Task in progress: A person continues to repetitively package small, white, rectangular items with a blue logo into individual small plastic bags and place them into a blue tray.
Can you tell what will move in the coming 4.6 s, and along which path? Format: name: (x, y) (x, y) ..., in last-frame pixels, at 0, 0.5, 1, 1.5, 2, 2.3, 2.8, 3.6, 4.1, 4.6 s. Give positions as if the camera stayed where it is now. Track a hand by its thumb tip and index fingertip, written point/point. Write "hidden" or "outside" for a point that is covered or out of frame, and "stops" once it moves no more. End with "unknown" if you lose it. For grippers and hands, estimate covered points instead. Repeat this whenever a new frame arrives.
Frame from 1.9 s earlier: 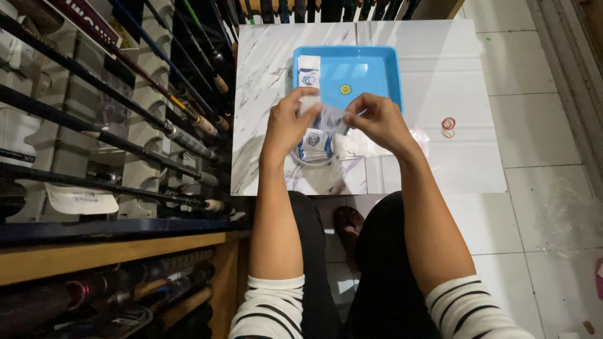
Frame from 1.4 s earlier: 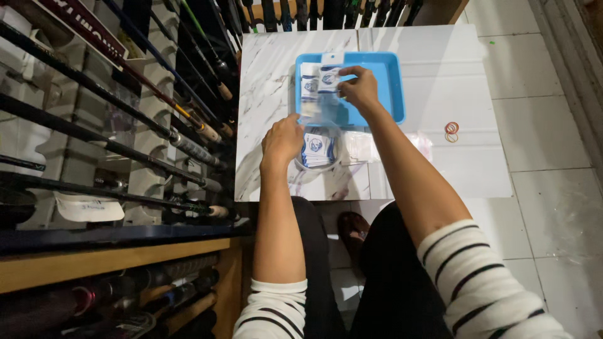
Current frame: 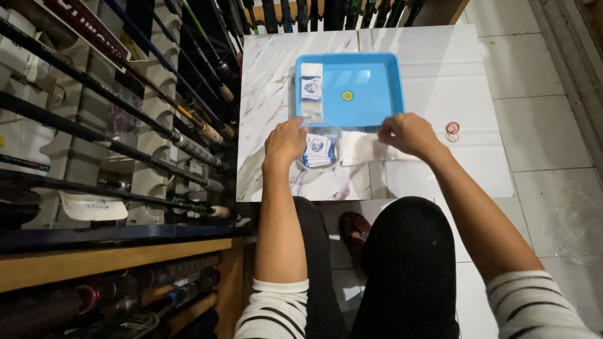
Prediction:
small clear plastic bag: hidden hidden (374, 148) (362, 142) (333, 118) (321, 112) (335, 113) (312, 104) stops
white card with blue logo: hidden hidden hidden hidden hidden hidden hidden (318, 143) (318, 139) (353, 89)
left hand: (302, 128)/(301, 121) (304, 129)/(302, 120) (305, 128)/(301, 120) (361, 142)/(358, 98) (341, 122)/(347, 89) (329, 123)/(328, 92) (336, 117)/(339, 106) (315, 95)/(310, 82) (312, 91)/(304, 78) (318, 98)/(310, 81)
right hand: (385, 140)/(383, 135) (386, 159)/(384, 151) (391, 157)/(392, 156) (372, 128)/(378, 128) (357, 123)/(357, 114) (371, 108)/(370, 101) (350, 121)/(348, 114) (322, 152)/(320, 138) (324, 139)/(324, 129) (365, 96)/(371, 81)

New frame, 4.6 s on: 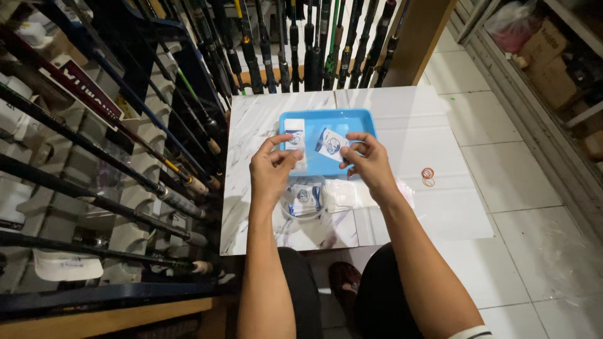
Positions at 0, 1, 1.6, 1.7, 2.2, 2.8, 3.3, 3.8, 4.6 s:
small clear plastic bag: (298, 158) (305, 161) (306, 165) (304, 166) (316, 165) (320, 175) (317, 187) (321, 167) (297, 137)
white card with blue logo: (332, 144) (330, 153) (317, 164) (315, 158) (320, 162) (322, 171) (317, 187) (323, 165) (298, 137)
left hand: (300, 153)/(292, 138) (310, 155)/(301, 136) (317, 159)/(309, 137) (313, 155)/(304, 134) (329, 172)/(325, 156) (317, 154)/(335, 174) (320, 157)/(339, 169) (313, 173)/(313, 157) (278, 178)/(281, 170)
right hand: (343, 150)/(348, 137) (342, 147)/(344, 133) (332, 151)/(328, 144) (346, 138)/(332, 138) (335, 152)/(336, 149) (332, 155)/(333, 152) (328, 157)/(330, 157) (353, 143)/(359, 127) (310, 142)/(316, 131)

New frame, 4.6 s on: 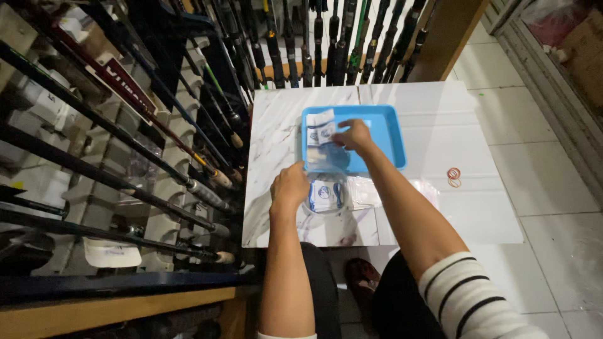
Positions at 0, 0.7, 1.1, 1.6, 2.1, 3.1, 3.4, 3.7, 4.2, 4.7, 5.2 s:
small clear plastic bag: hidden hidden hidden (383, 193) (372, 186) (323, 158) (317, 156) (309, 162) (306, 165) (306, 165) (332, 160)
white card with blue logo: hidden hidden hidden hidden hidden (326, 194) (326, 194) (321, 198) (326, 197) (330, 188) (375, 136)
left hand: (302, 174)/(305, 166) (304, 174)/(305, 167) (311, 169)/(308, 157) (323, 167)/(322, 151) (376, 198)/(380, 153) (324, 153)/(332, 144) (317, 140)/(316, 139) (303, 142)/(304, 135) (307, 140)/(299, 133) (309, 140)/(300, 133) (341, 157)/(333, 137)
right hand: (334, 138)/(340, 126) (322, 141)/(328, 126) (377, 183)/(380, 181) (402, 205)/(401, 203) (387, 182)/(388, 180) (375, 190)/(377, 185) (335, 198)/(337, 191) (331, 207)/(331, 193) (331, 198)/(330, 188) (337, 188)/(334, 181) (386, 137)/(380, 135)

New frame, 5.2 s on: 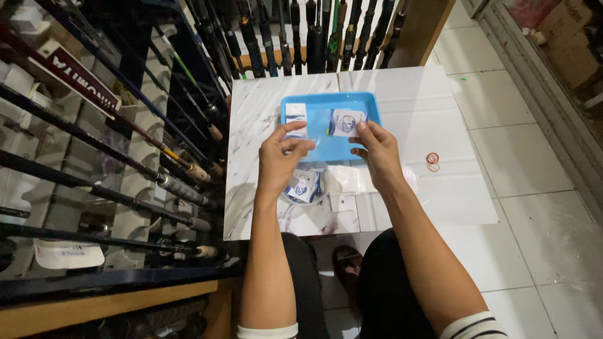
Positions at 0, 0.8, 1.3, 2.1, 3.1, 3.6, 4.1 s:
small clear plastic bag: (305, 149) (304, 153) (305, 151) (310, 153) (315, 176) (317, 175) (321, 178)
white card with blue logo: (347, 123) (337, 136) (337, 135) (332, 141) (325, 158) (321, 168) (321, 178)
left hand: (314, 146)/(306, 125) (314, 148)/(306, 125) (312, 145)/(306, 125) (315, 148)/(310, 123) (332, 170)/(335, 153) (322, 140)/(336, 164) (330, 155)/(339, 165)
right hand: (360, 124)/(355, 122) (352, 132)/(349, 121) (354, 132)/(350, 123) (344, 136)/(342, 127) (341, 139)/(341, 141) (334, 144)/(335, 143) (330, 145)/(333, 146)

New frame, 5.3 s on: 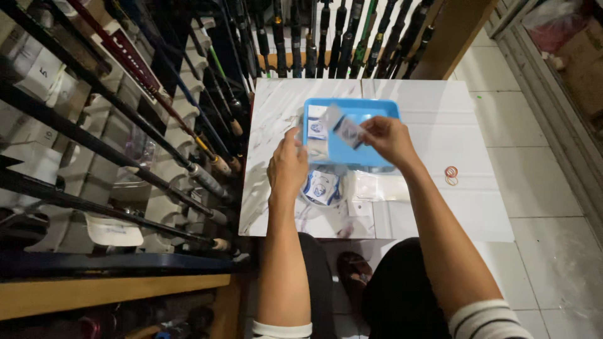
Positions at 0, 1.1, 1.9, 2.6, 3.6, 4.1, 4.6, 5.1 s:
small clear plastic bag: (347, 130) (325, 128) stops
white card with blue logo: (349, 131) (324, 131) stops
small clear plastic bag: (361, 217) (361, 217) (359, 230) (354, 161) (359, 165) (363, 168) (327, 151) (332, 152)
white card with blue logo: hidden hidden hidden hidden hidden hidden (318, 188) (329, 180)
left hand: (303, 150)/(298, 131) (312, 163)/(307, 150) (326, 156)/(327, 140) (355, 163)/(352, 138) (362, 155)/(360, 152) (361, 175)/(366, 150) (330, 142)/(321, 119) (336, 142)/(323, 118)
right hand: (360, 136)/(359, 130) (340, 143)/(341, 133) (372, 244)/(362, 233) (371, 161)/(375, 149) (360, 171)/(380, 135) (364, 166)/(366, 153) (326, 196)/(326, 180) (336, 180)/(334, 173)

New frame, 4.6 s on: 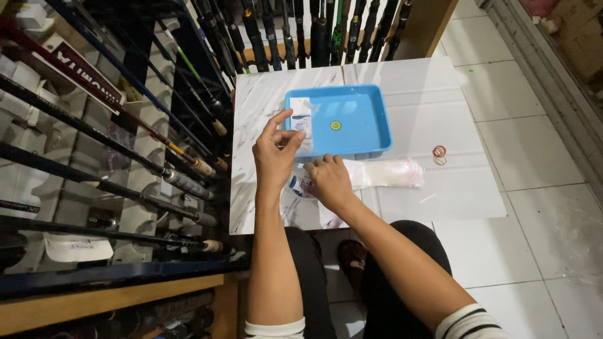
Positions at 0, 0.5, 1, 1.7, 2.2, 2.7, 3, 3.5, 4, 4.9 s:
small clear plastic bag: (297, 144) (302, 144) (299, 147) (297, 148) (311, 163) (317, 166) (316, 161) (318, 161) (322, 153) (324, 166)
white card with blue logo: (301, 181) (311, 172) (325, 148) (310, 171) (349, 134) (344, 156) (345, 151) (340, 154) (335, 149) (328, 161)
left hand: (302, 135)/(291, 111) (306, 133)/(293, 111) (304, 136)/(291, 112) (302, 138)/(290, 116) (321, 161)/(316, 128) (322, 166)/(321, 136) (320, 159)/(318, 128) (324, 157)/(324, 126) (327, 151)/(326, 122) (329, 140)/(342, 170)
right hand: (310, 188)/(309, 172) (317, 172)/(315, 165) (334, 152)/(333, 137) (306, 168)/(306, 168) (360, 134)/(356, 122) (352, 148)/(346, 139) (353, 142)/(348, 135) (349, 144)/(343, 137) (352, 132)/(346, 125) (337, 151)/(341, 137)

